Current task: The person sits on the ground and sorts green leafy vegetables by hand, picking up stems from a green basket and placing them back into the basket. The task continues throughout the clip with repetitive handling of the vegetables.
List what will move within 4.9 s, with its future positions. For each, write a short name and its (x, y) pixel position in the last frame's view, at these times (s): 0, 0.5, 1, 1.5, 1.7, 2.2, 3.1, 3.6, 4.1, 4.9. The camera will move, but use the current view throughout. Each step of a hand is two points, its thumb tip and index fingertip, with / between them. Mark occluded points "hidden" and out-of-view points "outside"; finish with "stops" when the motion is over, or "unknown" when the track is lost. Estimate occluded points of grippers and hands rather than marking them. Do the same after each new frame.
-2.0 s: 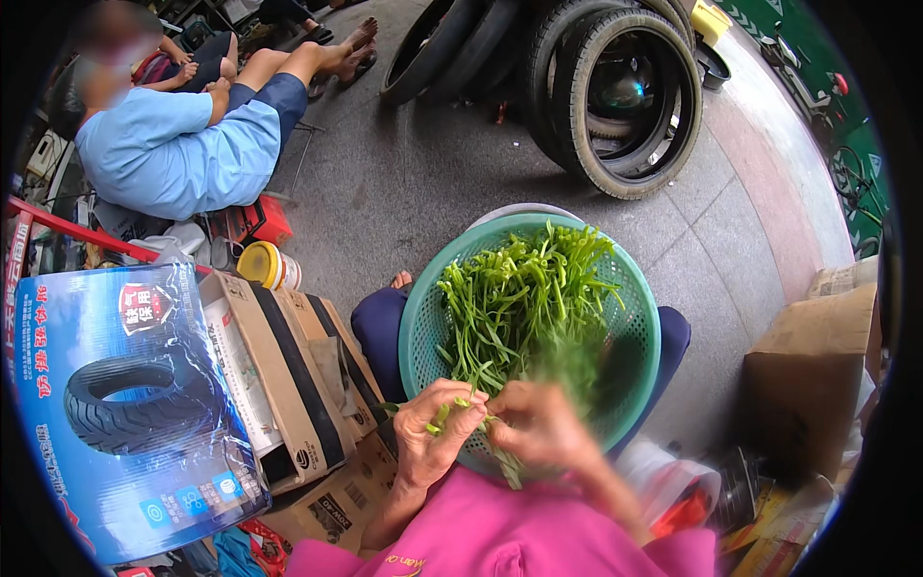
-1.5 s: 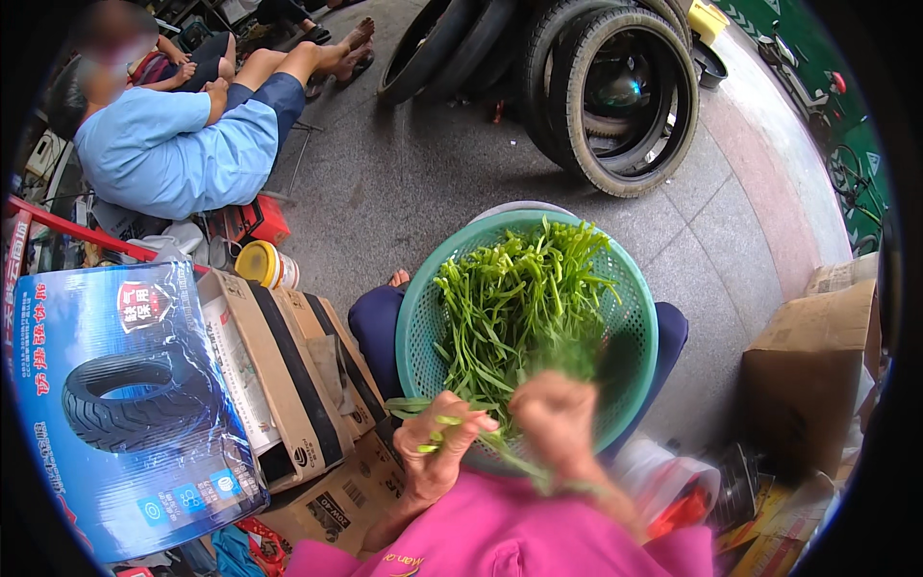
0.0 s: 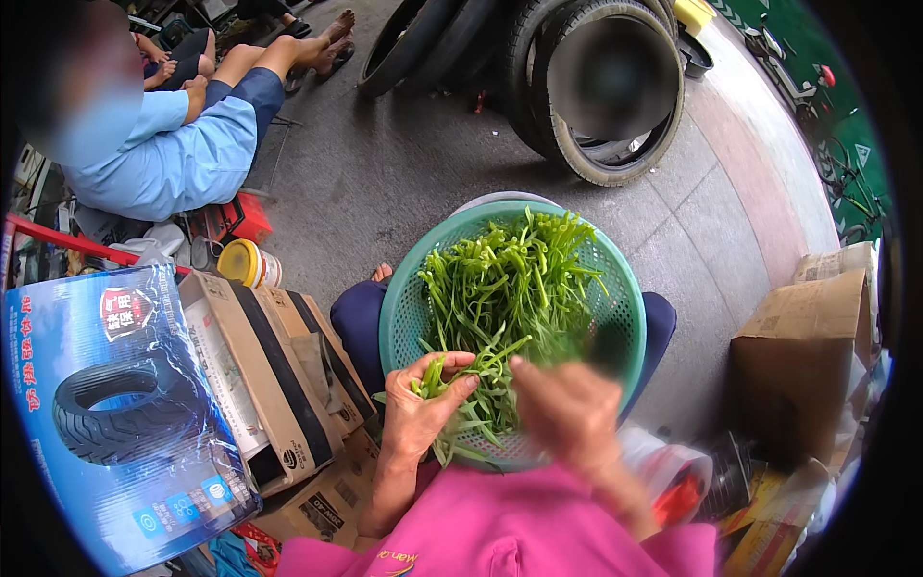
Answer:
bunch of green leafy stems: (440, 404) (454, 411) (461, 414) (458, 417) (456, 417) (455, 423) (484, 382) (436, 391) (450, 403) (430, 427)
left hand: (475, 379)/(470, 361) (482, 392)/(479, 380) (465, 377)/(466, 362) (459, 375)/(473, 361) (453, 363)/(469, 355) (462, 369)/(478, 363) (504, 377)/(505, 368) (424, 338)/(429, 343) (494, 394)/(480, 382) (445, 398)/(451, 392)
right hand: (519, 393)/(512, 361) (574, 354)/(571, 351) (558, 357)/(556, 350) (562, 327)/(545, 327) (569, 320)/(547, 322) (526, 376)/(518, 376) (526, 381)/(527, 368) (534, 348)/(531, 356) (509, 400)/(509, 390) (496, 351)/(496, 342)

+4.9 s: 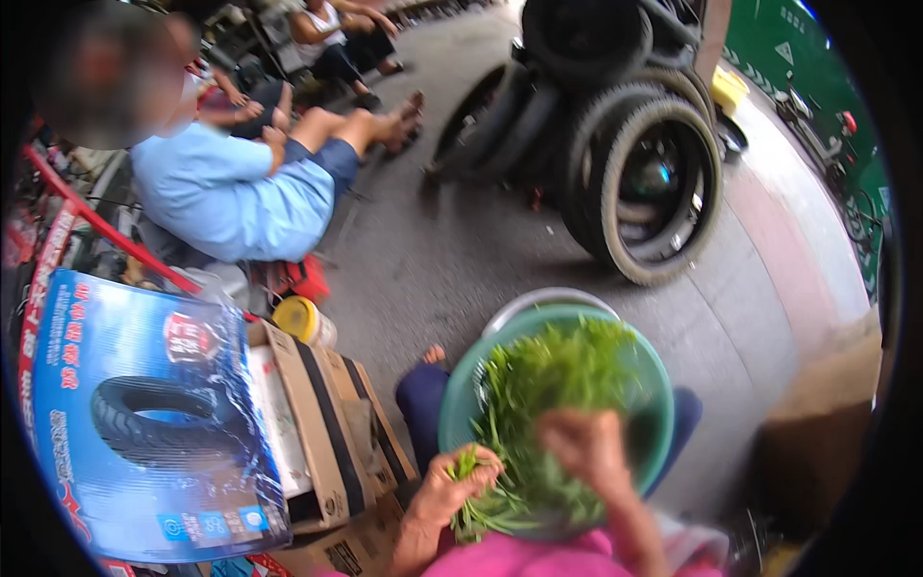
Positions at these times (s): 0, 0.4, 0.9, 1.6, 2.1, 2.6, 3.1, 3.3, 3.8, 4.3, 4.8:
bunch of green leafy stems: (476, 493) (466, 470) (467, 500) (484, 486) (500, 495) (520, 490) (465, 464) (471, 467) (449, 490) (475, 497) (419, 495)
single green leafy stem: hidden hidden hidden (547, 452) (539, 454) (493, 435) (444, 413) (449, 418) (428, 424) (479, 438) (396, 457)
left hand: (494, 469)/(499, 464) (466, 455)/(470, 452) (483, 466)/(488, 461) (522, 475)/(521, 462) (528, 478)/(527, 475) (540, 471)/(543, 473) (413, 398)/(442, 390) (418, 403)/(447, 395) (413, 407)/(428, 421) (460, 445)/(472, 472) (387, 450)/(403, 447)
right hand: (544, 430)/(545, 423) (491, 376)/(504, 375) (595, 377)/(597, 380) (587, 418)/(575, 427) (570, 453)/(566, 433) (593, 437)/(595, 431) (664, 407)/(665, 403) (662, 408)/(666, 403) (620, 418)/(626, 412) (571, 446)/(586, 412) (551, 451)/(550, 446)

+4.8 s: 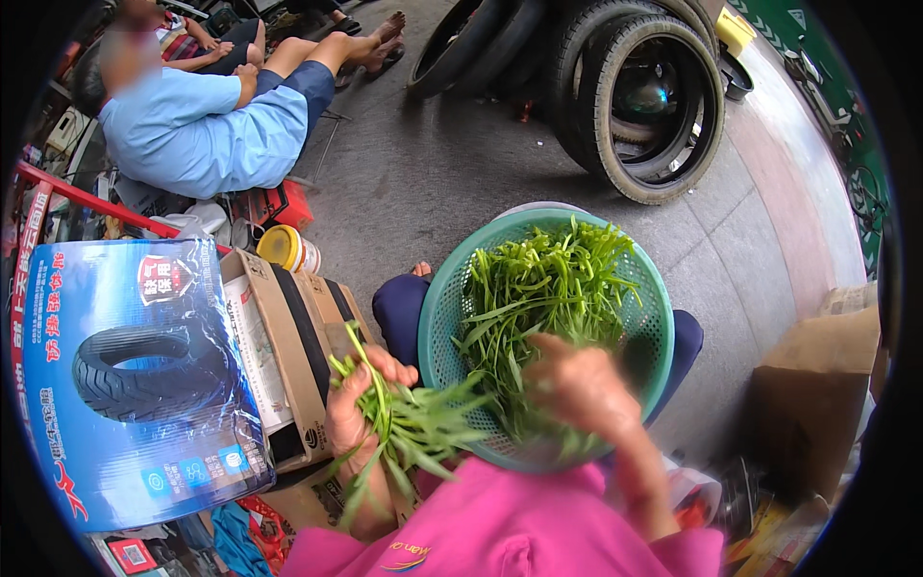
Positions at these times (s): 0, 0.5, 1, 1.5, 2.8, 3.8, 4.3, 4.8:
bunch of green leafy stems: (397, 415) (386, 343) (384, 371) (401, 382) (466, 423) (400, 333) (403, 382) (500, 419)
single green leafy stem: hidden hidden hidden (524, 328) (519, 380) hidden hidden hidden
single green leafy stem: hidden hidden hidden hidden hidden hidden (551, 350) (511, 390)
left hand: (363, 365)/(380, 362) (322, 315)/(320, 299) (286, 326)/(308, 323) (392, 350)/(391, 344) (510, 398)/(508, 384) (333, 296)/(348, 280) (352, 328)/(367, 330) (521, 361)/(528, 371)
right hand: (539, 374)/(539, 367) (487, 271)/(499, 261) (506, 308)/(510, 297) (567, 295)/(566, 275) (548, 378)/(548, 369) (596, 325)/(596, 304) (617, 346)/(616, 334) (566, 356)/(563, 347)

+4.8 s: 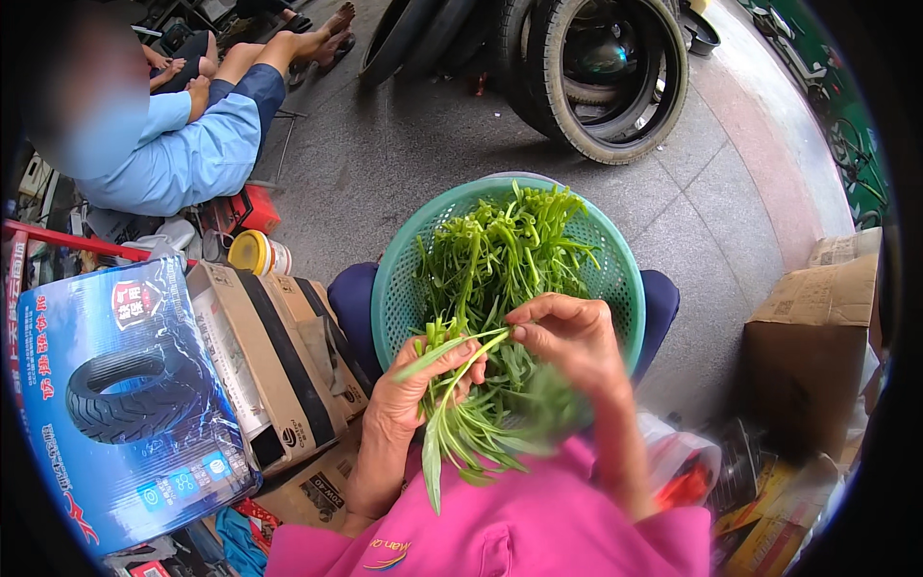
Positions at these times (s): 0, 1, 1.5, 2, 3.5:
bunch of green leafy stems: (454, 404) (447, 403) (432, 423) (343, 421) (424, 413)
single green leafy stem: (461, 372) (483, 361) hidden hidden hidden
single green leafy stem: hidden hidden hidden (464, 296) (440, 337)
left hand: (468, 342)/(480, 351) (479, 375)/(487, 365) (444, 391)/(454, 377) (300, 384)/(314, 378) (410, 364)/(431, 345)
right hand: (515, 332)/(511, 322) (521, 353)/(523, 345) (596, 311)/(591, 311) (509, 305)/(495, 287) (476, 311)/(465, 269)

